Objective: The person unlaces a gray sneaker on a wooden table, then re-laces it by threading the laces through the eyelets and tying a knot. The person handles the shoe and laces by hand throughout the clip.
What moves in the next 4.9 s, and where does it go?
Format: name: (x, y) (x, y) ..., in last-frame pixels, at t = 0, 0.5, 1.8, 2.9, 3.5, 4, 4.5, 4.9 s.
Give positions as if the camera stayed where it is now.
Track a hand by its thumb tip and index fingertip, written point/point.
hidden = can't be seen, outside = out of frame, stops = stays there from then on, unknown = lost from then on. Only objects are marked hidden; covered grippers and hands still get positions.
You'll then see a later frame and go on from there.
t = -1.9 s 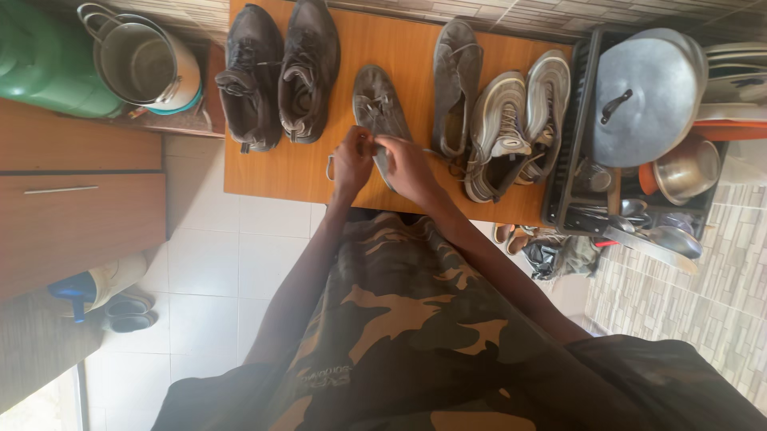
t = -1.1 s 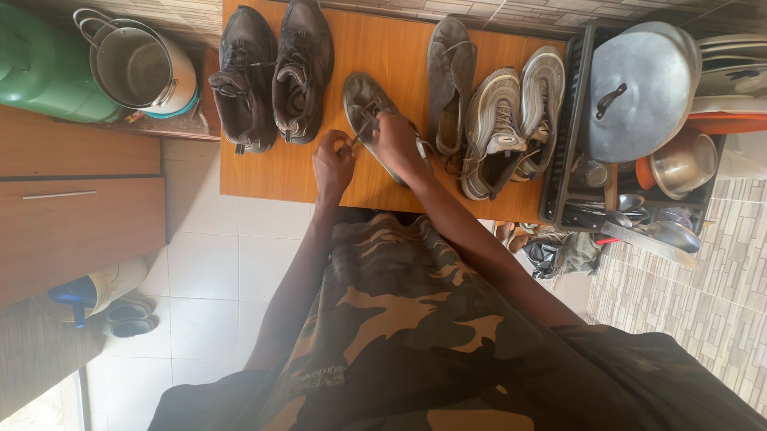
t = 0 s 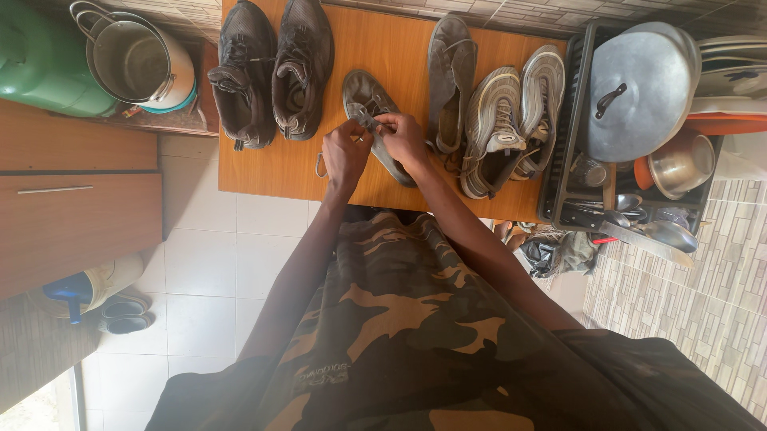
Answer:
gray canvas sneaker: (378, 126) (378, 125) (378, 125) (378, 127) (385, 128) (397, 123) (367, 106) (370, 114)
gray shoelace: (366, 123) (366, 122) (366, 123) (378, 121) (434, 118) (491, 133) (364, 162) (365, 158)
left hand: (367, 133)/(362, 134) (367, 130)/(361, 130) (367, 132)/(360, 133) (379, 139)/(346, 125) (372, 130)/(357, 131) (379, 124)/(372, 115) (392, 150)/(392, 145) (343, 203)/(361, 193)
right hand: (378, 127)/(373, 122) (378, 127)/(374, 121) (378, 128)/(375, 122) (380, 122)/(379, 120) (581, 85)/(575, 81) (727, 140)/(719, 153) (340, 211)/(336, 217) (382, 121)/(381, 98)

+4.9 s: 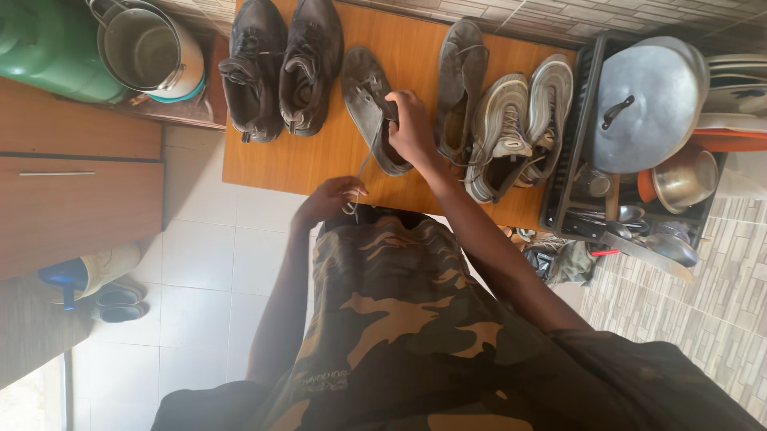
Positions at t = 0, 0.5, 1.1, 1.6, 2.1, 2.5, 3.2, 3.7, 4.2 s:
gray shoelace: (368, 156) (380, 94) (382, 92) (401, 128) (510, 90) (408, 123) (364, 95) (379, 95) (375, 107)
left hand: (345, 199)/(363, 190) (380, 126)/(351, 100) (347, 120)/(343, 109) (357, 116)/(352, 122) (352, 116)/(347, 118) (356, 116)/(345, 130) (350, 109)/(342, 120) (350, 102)/(330, 105) (364, 113)/(354, 104)
right hand: (387, 119)/(387, 95) (395, 99)/(398, 99) (400, 103)/(403, 104) (420, 133)/(419, 127) (668, 51)/(666, 48) (429, 114)/(435, 106) (377, 131)/(370, 121) (386, 105)/(387, 103) (374, 138)/(374, 126)

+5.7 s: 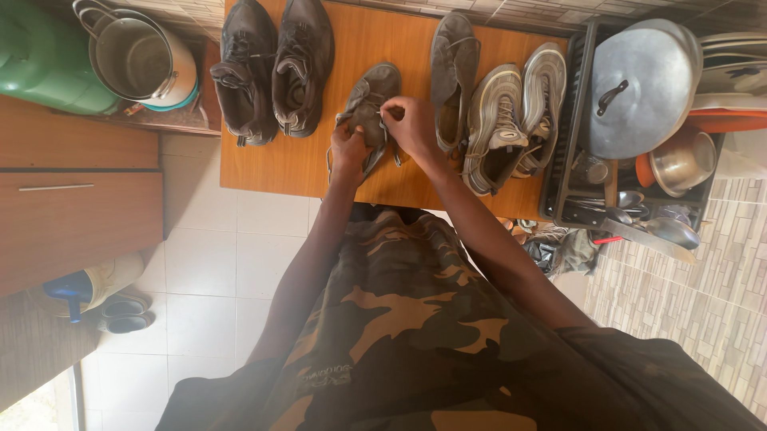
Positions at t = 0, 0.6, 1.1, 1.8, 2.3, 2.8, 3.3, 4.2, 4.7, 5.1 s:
gray shoelace: (379, 113) (382, 117) (380, 118) (379, 120) (378, 119) (381, 122) (382, 124) (369, 115) (354, 67) (350, 88)
left hand: (361, 125)/(361, 118) (362, 135)/(362, 118) (360, 134)/(360, 118) (359, 134)/(359, 122) (361, 134)/(363, 123) (362, 139)/(366, 126) (360, 142)/(364, 133) (363, 138)/(361, 125) stops
right hand: (382, 110)/(382, 106) (383, 114)/(385, 113) (380, 115)/(381, 114) (378, 119)/(374, 113) (379, 116)/(372, 106) (377, 121)/(375, 111) (378, 123)/(378, 115) (375, 117)/(375, 119) outside/(345, 15) unknown

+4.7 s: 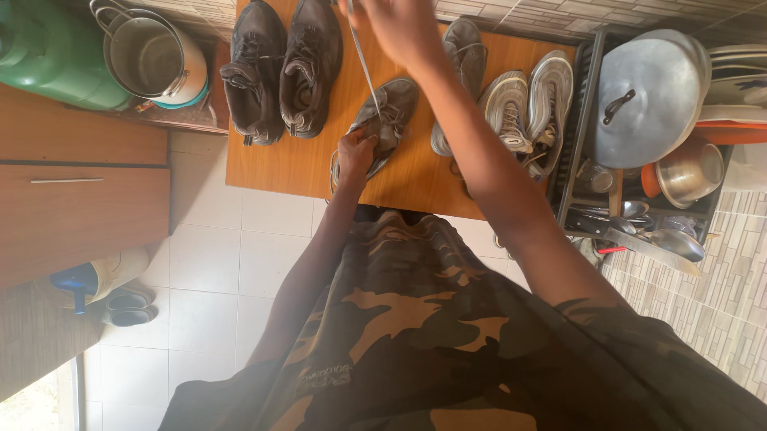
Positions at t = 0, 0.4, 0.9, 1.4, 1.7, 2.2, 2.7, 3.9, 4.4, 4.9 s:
gray canvas sneaker: (375, 131) (375, 131) (374, 137) (381, 132) (392, 130) (391, 132) (395, 126) (389, 127) stops
gray shoelace: (366, 69) (361, 90) (357, 109) (359, 110) (366, 116) (380, 137) (395, 112) (417, 114) (427, 108) (427, 124)
left hand: (375, 138)/(374, 132) (374, 137)/(372, 129) (357, 136)/(356, 146) (364, 144)/(358, 138) (349, 134)/(346, 144) (365, 166)/(349, 147) (362, 116)/(365, 111) (394, 129)/(379, 116) (391, 130)/(385, 120) (392, 140)/(380, 117)

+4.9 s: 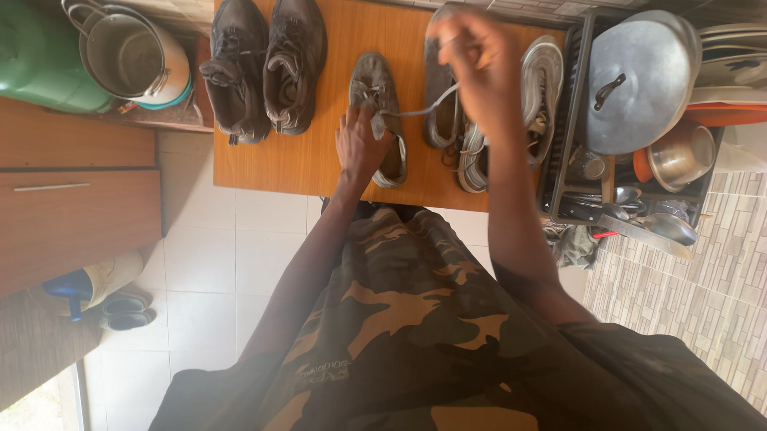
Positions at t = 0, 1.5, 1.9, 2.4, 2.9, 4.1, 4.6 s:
gray shoelace: (417, 111) (364, 118) (366, 114) (367, 115) (354, 110) (351, 114) (343, 108)
left hand: (383, 130)/(371, 107) (353, 126)/(361, 116) (364, 114)/(367, 115) (357, 113)/(361, 112) (265, 88)/(268, 90) (342, 131)/(330, 80) (277, 116)/(290, 108)
right hand: (443, 29)/(430, 31) (369, 116)/(371, 114) (372, 112)/(373, 105) (380, 117)/(375, 110) (412, 85)/(411, 95) (374, 105)/(362, 77) (398, 99)/(392, 96)

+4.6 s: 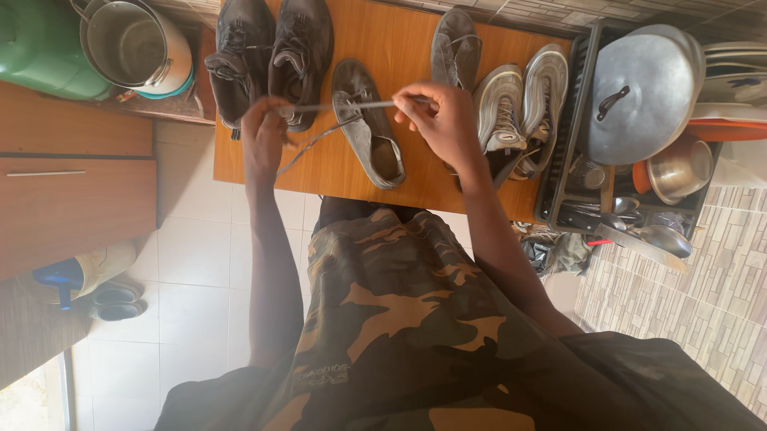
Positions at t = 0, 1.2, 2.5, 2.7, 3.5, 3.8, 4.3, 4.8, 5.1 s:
gray canvas sneaker: (366, 123) (364, 117) (359, 105) (357, 109) (361, 117) stops
gray shoelace: (345, 108) (358, 105) (363, 92) (363, 98) (354, 102) stops
left hand: (278, 114)/(292, 107) (357, 122)/(346, 120) (360, 112)/(361, 103) (356, 108)/(363, 103) (360, 110)/(359, 108) (359, 116)/(359, 110) (363, 114)/(360, 109) (365, 113)/(362, 106) (363, 118)/(357, 112)
right hand: (400, 101)/(394, 98) (385, 113)/(396, 130) (386, 107)/(400, 100) (384, 114)/(397, 102) (379, 114)/(389, 106) (381, 114)/(391, 106) (378, 115)/(388, 105) (382, 114)/(386, 101) (386, 120)/(388, 105)

